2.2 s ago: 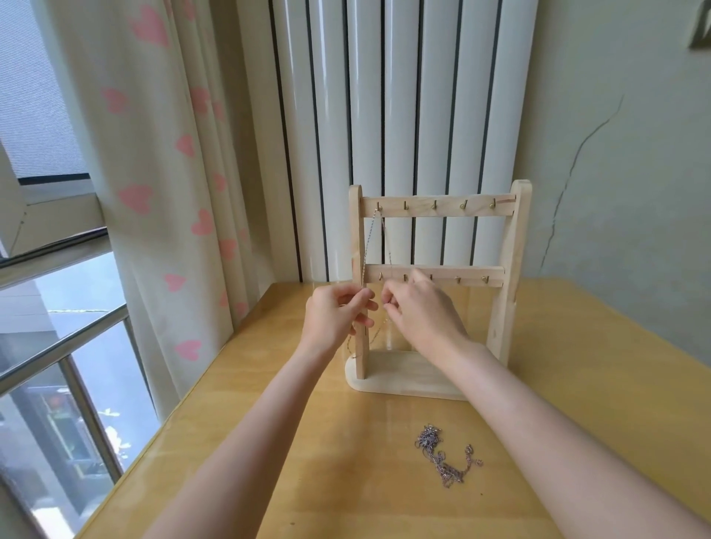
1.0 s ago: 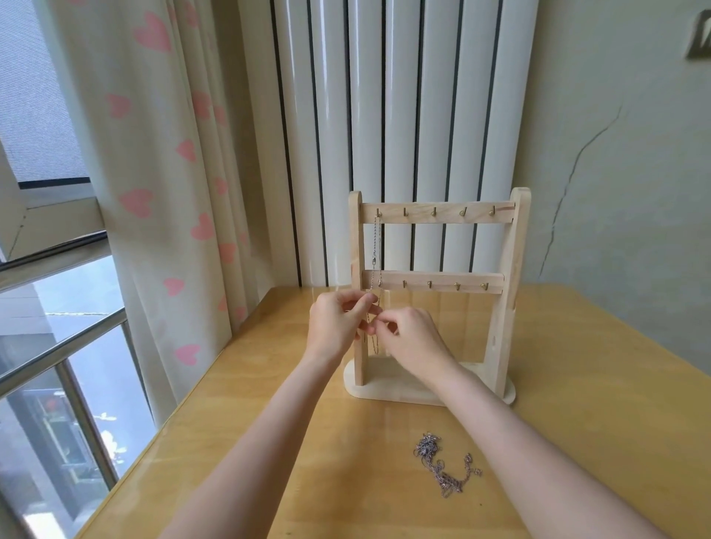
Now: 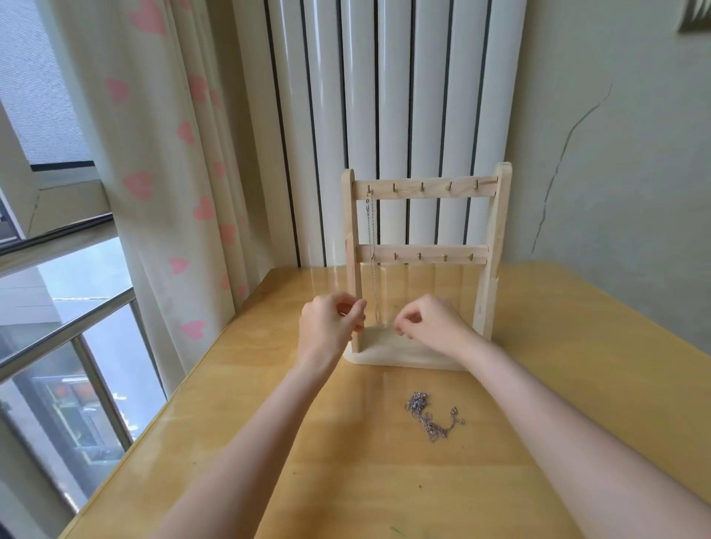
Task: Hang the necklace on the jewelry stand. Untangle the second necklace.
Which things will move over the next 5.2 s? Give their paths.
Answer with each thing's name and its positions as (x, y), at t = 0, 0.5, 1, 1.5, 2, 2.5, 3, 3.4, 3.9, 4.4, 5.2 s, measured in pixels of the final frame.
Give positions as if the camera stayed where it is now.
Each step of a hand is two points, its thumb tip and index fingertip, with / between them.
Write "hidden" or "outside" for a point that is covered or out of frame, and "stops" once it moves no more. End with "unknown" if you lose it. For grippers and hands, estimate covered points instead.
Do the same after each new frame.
tangled silver necklace: (430, 417) (433, 417) (440, 412) (436, 414) (433, 423) (455, 406) (450, 409) (448, 398) (444, 411) stops
left hand: (360, 298)/(364, 310) (425, 394)/(420, 376) (432, 391)/(433, 386) (423, 387)/(429, 384) (418, 379)/(428, 382) (441, 402)/(447, 396) (445, 403)/(452, 403) (437, 392)/(437, 375) (424, 397)/(433, 366) (433, 393)/(433, 368) (435, 393)/(434, 397)
right hand: (398, 320)/(393, 333) (429, 397)/(427, 395) (440, 378)/(441, 376) (434, 390)/(434, 390) (429, 413)/(433, 411) (455, 368)/(458, 367) (450, 367)/(444, 361) (468, 363)/(467, 353) (439, 383)/(435, 380) (431, 389)/(433, 395) (436, 385)/(436, 390)

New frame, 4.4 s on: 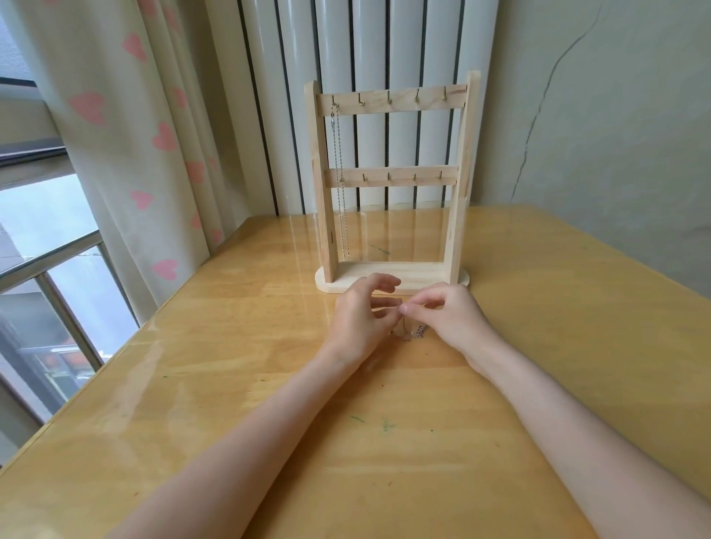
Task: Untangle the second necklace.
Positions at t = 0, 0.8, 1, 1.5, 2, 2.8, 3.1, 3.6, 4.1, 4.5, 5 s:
tangled silver necklace: (408, 322) (405, 321) (405, 321) (407, 326) (395, 324) (398, 324) (414, 301) (394, 299) (393, 301) (386, 328) (390, 325)
left hand: (399, 307)/(399, 284) (400, 307)/(399, 309) (397, 301)/(398, 307) (392, 314)/(393, 314) (393, 300)/(387, 293) (397, 303)/(399, 309) (408, 287)/(413, 287) (390, 281)/(389, 282) (395, 285)/(396, 288) (399, 297)/(402, 294) (401, 299)/(407, 291)
right hand: (398, 304)/(399, 309) (403, 300)/(402, 305) (401, 297)/(403, 301) (407, 308)/(410, 326) (398, 301)/(396, 301) (405, 306)/(407, 315) (416, 277)/(419, 275) (413, 282)/(411, 272) (400, 294)/(394, 296) (402, 297)/(400, 302) (403, 296)/(400, 302)

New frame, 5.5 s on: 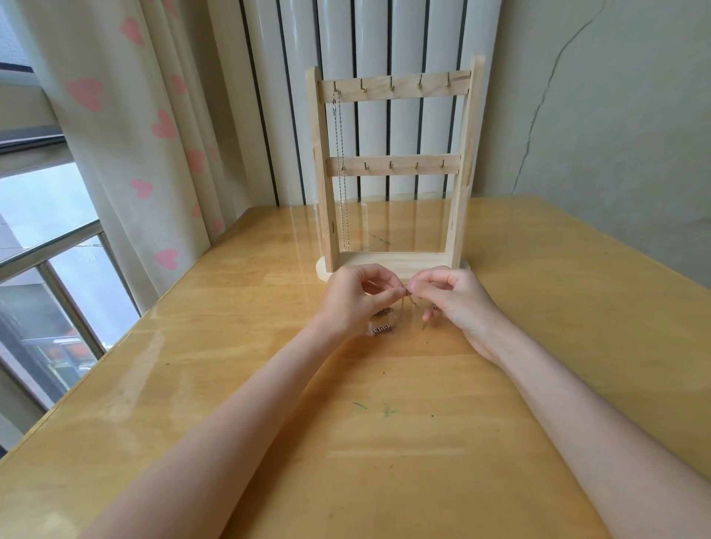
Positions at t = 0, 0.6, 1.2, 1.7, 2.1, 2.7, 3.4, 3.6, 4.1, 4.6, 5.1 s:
tangled silver necklace: (392, 315) (396, 318) (395, 316) (395, 322) (393, 318) (399, 321) (390, 316) (392, 320) (391, 318) (409, 325) (395, 319)
left hand: (403, 291)/(402, 292) (400, 303)/(402, 300) (398, 295)/(397, 297) (394, 300)/(393, 299) (391, 300)/(393, 301) (399, 298)/(397, 293) (401, 296)/(397, 290) (406, 298)/(406, 292) (401, 297)/(400, 299) (405, 316)/(406, 317) (402, 297)/(412, 293)
right hand: (407, 284)/(405, 291) (402, 291)/(403, 299) (406, 283)/(407, 286) (396, 286)/(397, 291) (401, 286)/(396, 293) (400, 291)/(399, 294) (402, 291)/(400, 291) (405, 291)/(405, 293) (403, 293)/(404, 296) (407, 315)/(412, 322) (407, 297)/(407, 297)

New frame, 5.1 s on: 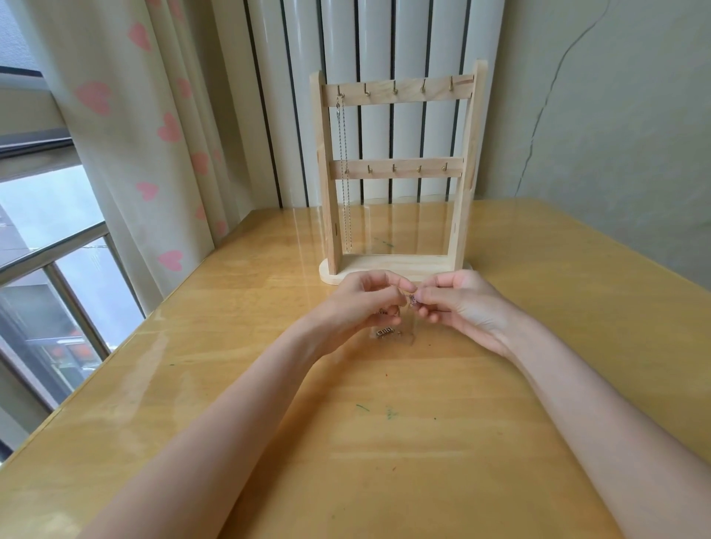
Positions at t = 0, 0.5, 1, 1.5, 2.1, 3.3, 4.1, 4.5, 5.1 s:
left hand: (405, 300)/(415, 296) (412, 299)/(414, 295) (400, 294)/(403, 298) (402, 292)/(403, 297) (402, 300)/(402, 310) (399, 289)/(399, 301) (402, 306)/(400, 315) (402, 308)/(407, 305) (401, 302)/(403, 304)

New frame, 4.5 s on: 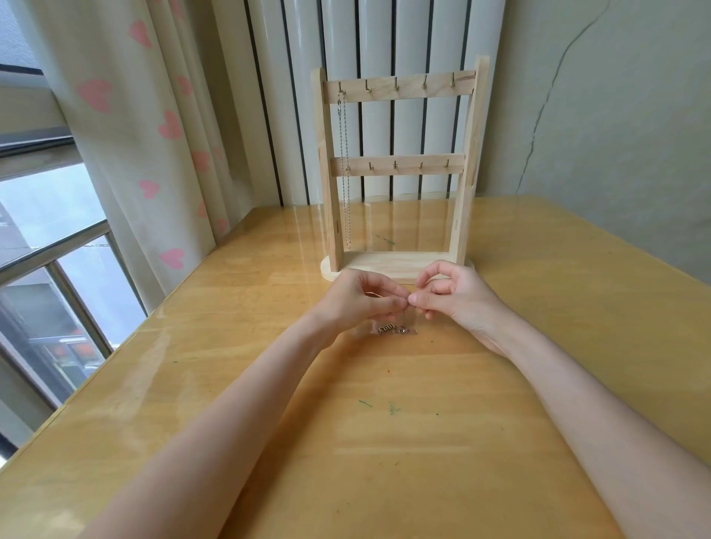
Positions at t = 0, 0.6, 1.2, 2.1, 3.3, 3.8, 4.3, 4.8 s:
left hand: (404, 305)/(409, 302) (403, 298)/(405, 301) (401, 313)/(404, 318) (404, 293)/(394, 282) (405, 301)/(400, 305) (399, 288)/(396, 293) (404, 302)/(403, 306) (394, 301)/(394, 310)
right hand: (407, 299)/(418, 288) (403, 298)/(405, 298) (400, 314)/(401, 306) (402, 288)/(414, 271) (404, 296)/(419, 278) (416, 291)/(433, 270) (405, 299)/(419, 280) (396, 294)/(409, 267)

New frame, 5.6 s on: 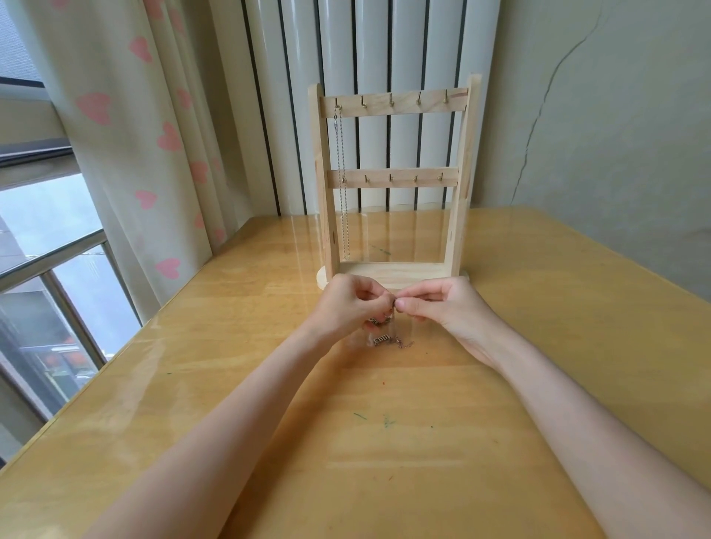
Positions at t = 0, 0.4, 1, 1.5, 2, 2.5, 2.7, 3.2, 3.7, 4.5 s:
tangled silver necklace: (388, 328) (390, 333) (390, 328) (390, 330) (391, 329) (391, 329) (391, 329) (392, 334) stops
left hand: (388, 300)/(390, 309) (390, 312)/(394, 316) (391, 301)/(393, 308) (401, 301)/(400, 308) (397, 288)/(396, 299) (405, 301)/(405, 305) (403, 300)/(403, 306) (392, 311)/(394, 319) (404, 310)/(395, 309) (396, 313)/(392, 296)
right hand: (394, 306)/(390, 299) (400, 311)/(399, 315) (404, 301)/(419, 290) (401, 299)/(414, 283) (409, 302)/(421, 282) (400, 300)/(409, 277) (401, 298)/(408, 276) (400, 310)/(400, 285) (403, 312)/(403, 287) (397, 309)/(397, 281)

